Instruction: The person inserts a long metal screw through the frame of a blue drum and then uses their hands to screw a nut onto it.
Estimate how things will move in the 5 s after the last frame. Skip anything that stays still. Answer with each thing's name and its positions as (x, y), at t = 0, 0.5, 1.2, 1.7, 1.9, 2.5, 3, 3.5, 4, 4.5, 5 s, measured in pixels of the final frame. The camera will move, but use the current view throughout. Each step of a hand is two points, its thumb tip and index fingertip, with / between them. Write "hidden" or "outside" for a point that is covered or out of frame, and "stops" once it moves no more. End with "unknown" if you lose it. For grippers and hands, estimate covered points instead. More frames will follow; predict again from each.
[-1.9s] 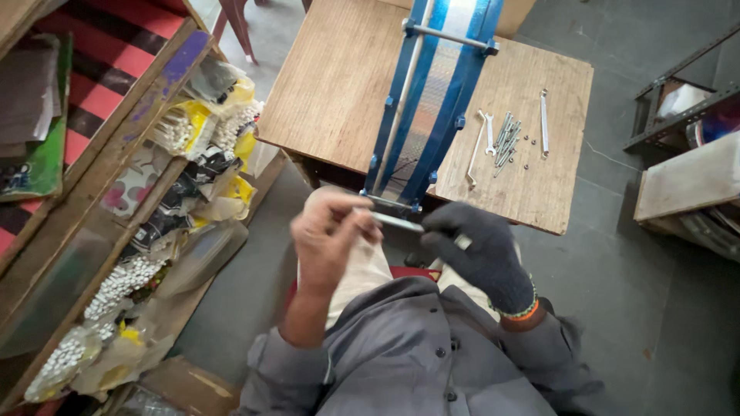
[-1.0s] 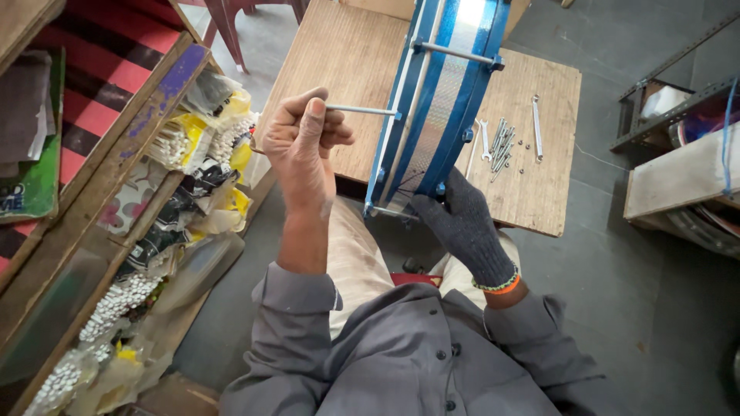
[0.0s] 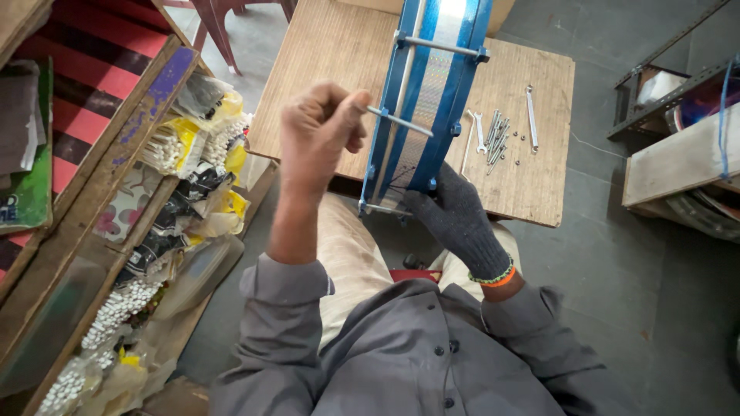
blue drum with holographic stripe: (425, 102) (417, 103) (417, 100) (420, 97) (409, 103) (403, 97) (393, 102) (395, 95) stops
long metal screw: (398, 121) (406, 123) (406, 127) (404, 132) (390, 135) (365, 154) (368, 144) (380, 125) (385, 125) stops
small metal nut: (517, 162) (517, 162) (517, 162) (517, 162) (517, 162) hidden hidden (438, 131) stops
left hand: (363, 94)/(360, 114) (372, 101)/(356, 132) (365, 107)/(358, 129) (392, 151)/(373, 111) (389, 143)/(365, 103) (378, 154)/(342, 124) (370, 145)/(340, 116) (423, 163)/(341, 102) (422, 165)/(346, 106) (421, 163)/(346, 107) (431, 158)/(345, 96)
right hand: (408, 195)/(413, 171) (405, 196)/(410, 168) (401, 197)/(403, 169) (402, 200)/(400, 168) (444, 205)/(447, 170) (530, 173)/(532, 166) (508, 153)/(509, 149) (439, 136)/(447, 126) (434, 140)/(446, 126) (436, 138)/(446, 125) (435, 144)/(442, 126)

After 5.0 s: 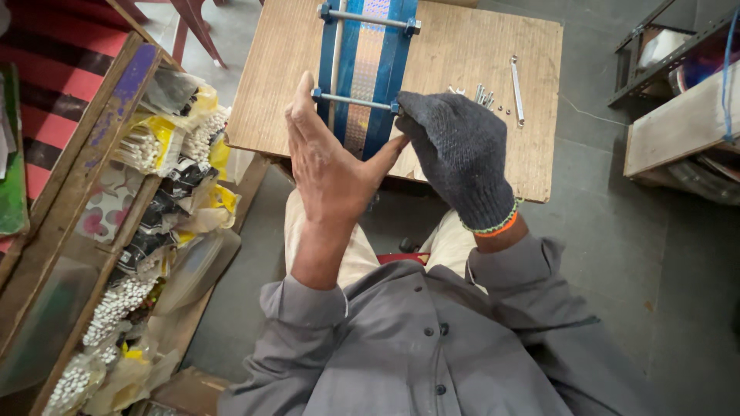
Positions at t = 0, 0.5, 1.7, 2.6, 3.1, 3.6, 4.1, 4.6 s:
long metal screw: (356, 102) (354, 104) (354, 103) (358, 100) (372, 100) stops
small metal nut: (401, 109) (400, 109) (400, 108) (401, 106) (416, 106) stops
left hand: (401, 137)/(304, 79) (394, 134)/(309, 81) (396, 134)/(308, 82) (396, 133)/(311, 79) (284, 201)/(274, 187) (292, 219)/(287, 211) (284, 220)/(282, 213) (382, 257)/(373, 237)
right hand: (400, 123)/(404, 103) (397, 113)/(406, 105) (399, 118)/(408, 106) (399, 117)/(407, 102) (493, 184)/(496, 173) (479, 154)/(491, 154) (521, 149)/(520, 152) (439, 255)/(433, 245)

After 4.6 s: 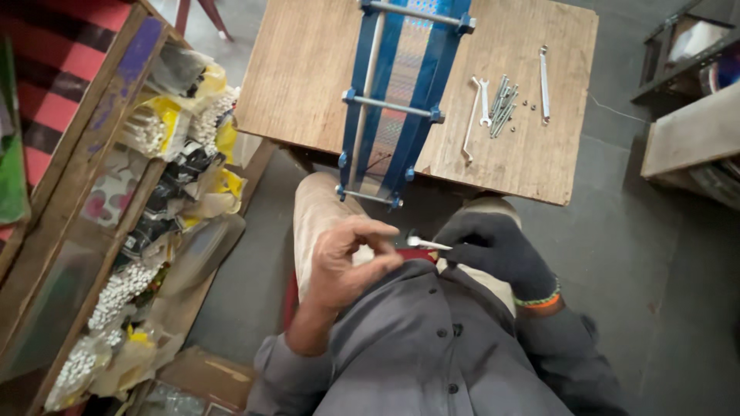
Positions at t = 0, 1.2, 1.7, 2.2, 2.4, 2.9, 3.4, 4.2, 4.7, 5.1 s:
blue drum with holographic stripe: (402, 87) (407, 82) (409, 82) (411, 85) (414, 87) (424, 91) (431, 96) (418, 98) stops
long metal screw: (393, 106) (393, 106) (393, 106) (393, 106) (393, 106) (420, 89) (429, 94) (417, 98) stops
long metal screw: (432, 245) (314, 130) (352, 138) (373, 146) (378, 148) (380, 152) (386, 156) (385, 160) (394, 162) (395, 162)
small metal nut: (442, 117) (442, 117) (442, 117) (442, 117) (442, 117) (469, 98) (477, 102) (467, 102) stops
left hand: (395, 254)/(388, 234) (275, 125)/(271, 117) (312, 130)/(310, 124) (338, 136)/(329, 134) (342, 137)/(334, 140) (362, 158)/(347, 146) (397, 163)/(381, 163) (348, 158)/(345, 149) (356, 166)/(354, 155) (356, 165)/(354, 155)
right hand: (452, 255)/(446, 243) (410, 204)/(420, 166) (401, 201)/(411, 168) (392, 195)/(402, 172) (389, 188)/(399, 162) (398, 155)/(407, 139) (406, 158)/(413, 144) (400, 162)/(406, 147) stops

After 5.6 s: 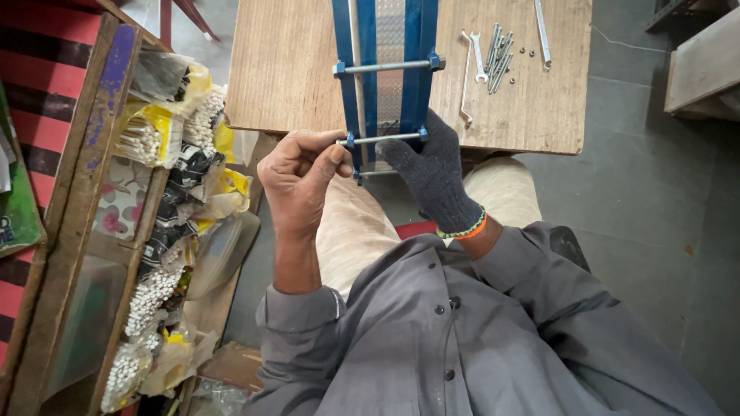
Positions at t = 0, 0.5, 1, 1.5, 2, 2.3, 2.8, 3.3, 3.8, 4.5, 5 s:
blue drum with holographic stripe: (387, 72) (385, 64) outside outside outside (382, 10) outside outside (389, 9) (383, 5) (380, 2)
long metal screw: (387, 66) (385, 60) outside outside outside outside outside outside outside stops
long metal screw: (379, 139) (387, 135) (381, 43) (373, 29) outside (380, 39) (365, 41) (381, 41) (387, 51) (384, 60) (382, 54)
small metal nut: (442, 62) (440, 57) outside outside outside outside outside outside outside stops
small metal nut: (531, 53) (531, 53) (531, 53) (531, 53) (531, 53) (531, 53) (510, 52) (481, 51) (439, 48) (430, 60) (430, 56)
left hand: (340, 148)/(338, 136) (362, 167)/(338, 126) (367, 70)/(332, 34) (350, 55)/(311, 15) (352, 26)/outside (362, 64)/(324, 25) (352, 62)/(310, 27) (357, 74)/(322, 34) (366, 81)/(329, 41) (363, 87)/(328, 48) (360, 84)/(327, 45)
right hand: (379, 142)/(388, 123) (377, 136)/(380, 116) (415, 88)/(416, 41) (520, 192)/(505, 169) (545, 136)/(534, 115) (557, 127)/(561, 128) (536, 69)/(535, 73) (503, 69)/(504, 54) (452, 58)/(449, 41) (426, 76)/(445, 52) (433, 60)/(436, 62)

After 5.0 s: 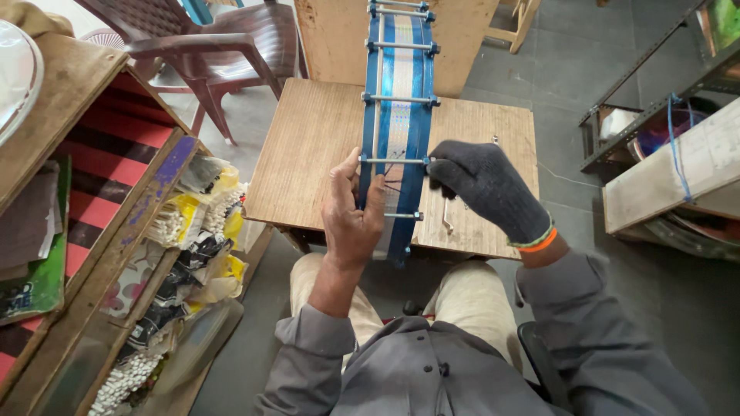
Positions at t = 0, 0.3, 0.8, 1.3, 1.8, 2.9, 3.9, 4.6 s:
blue drum with holographic stripe: (397, 129) (396, 131) (398, 134) (400, 131) (400, 129) (407, 141) (426, 156) (428, 131)
long metal screw: (400, 99) (400, 99) (400, 99) (407, 99) (417, 98) (431, 108) (438, 178) (424, 115)
long metal screw: (395, 161) (393, 161) (396, 164) (399, 162) (406, 161) (429, 173) (432, 240) (408, 179)
small metal nut: (437, 102) (437, 102) (437, 102) (442, 102) (450, 103) (463, 108) (479, 176) (472, 124)
small metal nut: (432, 162) (429, 161) (434, 165) (432, 164) (443, 161) (464, 169) (470, 240) hidden
left hand: (378, 179)/(357, 152) (378, 176)/(358, 149) (380, 179)/(360, 153) (380, 178)/(360, 153) (390, 179)/(368, 152) (288, 282)/(286, 269) (310, 289)/(299, 284) (401, 263)/(401, 256)
right hand: (431, 166)/(433, 168) (430, 172)/(434, 157) (425, 182)/(436, 163) (426, 176)/(440, 155) (436, 173)/(447, 157) (422, 192)/(421, 183) (423, 263)/(418, 233) (449, 240)/(444, 220)

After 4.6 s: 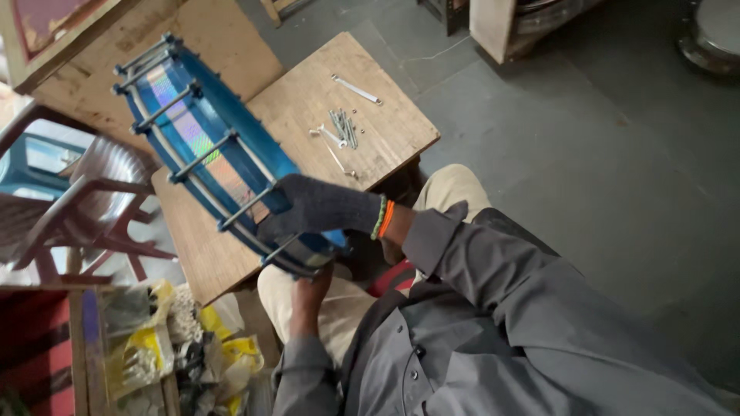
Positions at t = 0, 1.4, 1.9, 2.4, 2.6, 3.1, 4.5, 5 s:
blue drum with holographic stripe: (225, 162) (292, 173) (292, 176) (280, 177) (282, 158) (257, 152) (282, 157) (288, 146)
long metal screw: (203, 156) (259, 113) (255, 123) (243, 130) (233, 94) hidden hidden hidden
long metal screw: (247, 207) (294, 165) (290, 172) (283, 180) (272, 145) hidden hidden hidden
small metal nut: (235, 134) (286, 100) (282, 110) (271, 111) (261, 78) hidden hidden hidden
small metal nut: hidden (321, 148) (318, 154) (312, 160) (300, 126) hidden hidden hidden
left hand: (331, 261)/(328, 256) (338, 249)/(317, 225) (343, 254)/(330, 235) (341, 273)/(333, 262) (337, 258)/(327, 255) (317, 229)/(303, 230) (324, 252)/(312, 244) (329, 244)/(313, 250)
right hand: (265, 235)/(260, 221) (291, 220)/(288, 212) (289, 221)/(288, 216) (347, 255)/(339, 240) (332, 228)/(335, 222) (284, 164)/(291, 165) (353, 161)/(359, 158) (366, 154)/(369, 155)

